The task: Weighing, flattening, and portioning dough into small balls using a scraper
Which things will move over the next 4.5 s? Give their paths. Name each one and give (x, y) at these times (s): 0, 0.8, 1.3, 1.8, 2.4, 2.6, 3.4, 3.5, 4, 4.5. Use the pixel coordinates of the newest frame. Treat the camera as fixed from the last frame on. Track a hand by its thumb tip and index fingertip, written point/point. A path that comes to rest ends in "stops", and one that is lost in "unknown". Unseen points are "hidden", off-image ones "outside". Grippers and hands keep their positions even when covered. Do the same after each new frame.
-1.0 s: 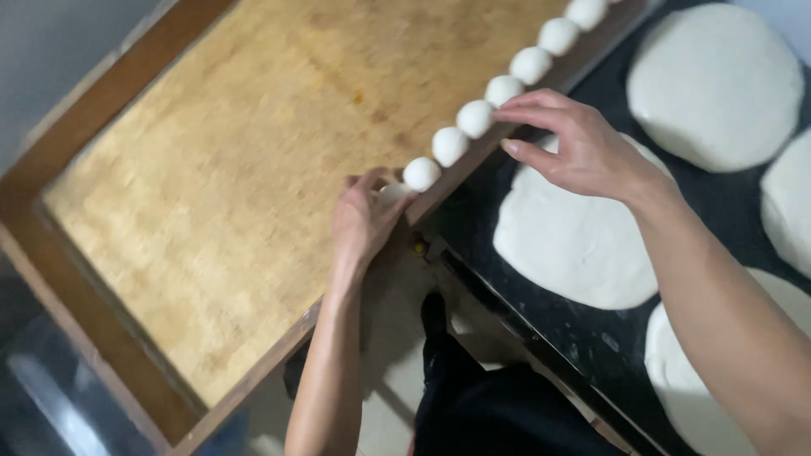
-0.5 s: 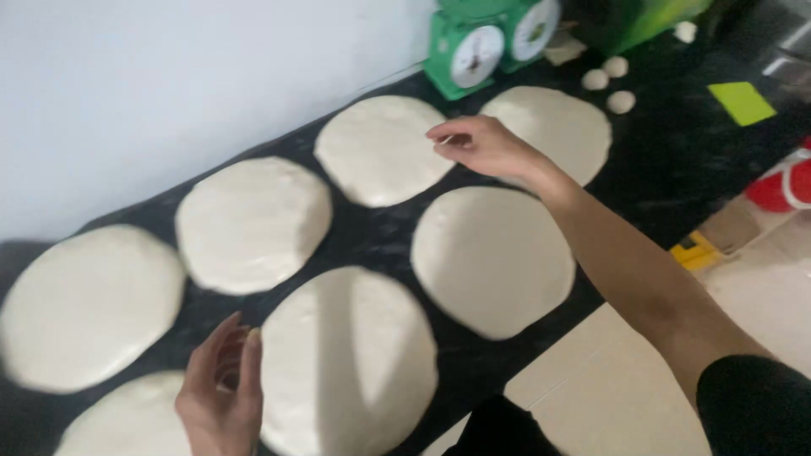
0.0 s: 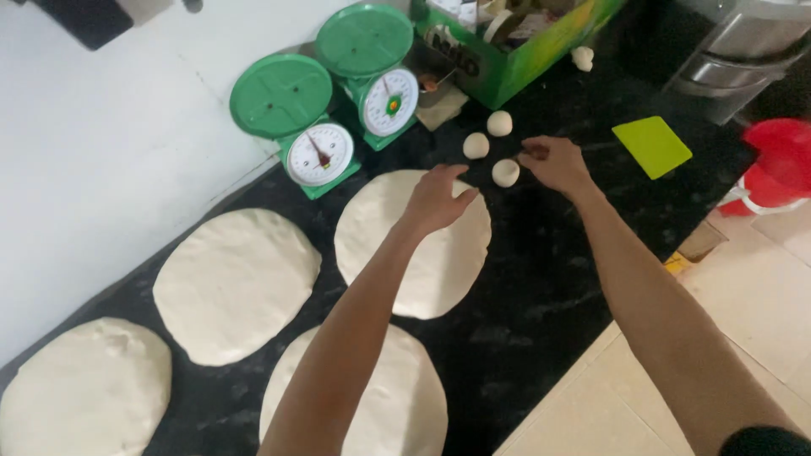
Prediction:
small dough ball: (499, 123) (523, 123) (571, 200) (198, 299) outside outside outside stops
small dough ball: (506, 172) (506, 172) (452, 223) outside outside outside outside stops
small dough ball: (475, 146) hidden hidden outside hidden hidden hidden outside outside outside
left hand: (475, 190)/(464, 168) (517, 136)/(499, 148) (464, 235)/(455, 212) outside outside outside outside outside outside outside
right hand: (516, 155)/(524, 142) (511, 141)/(524, 116) (569, 213)/(577, 185) (189, 310)/(167, 274) outside outside outside outside outside outside

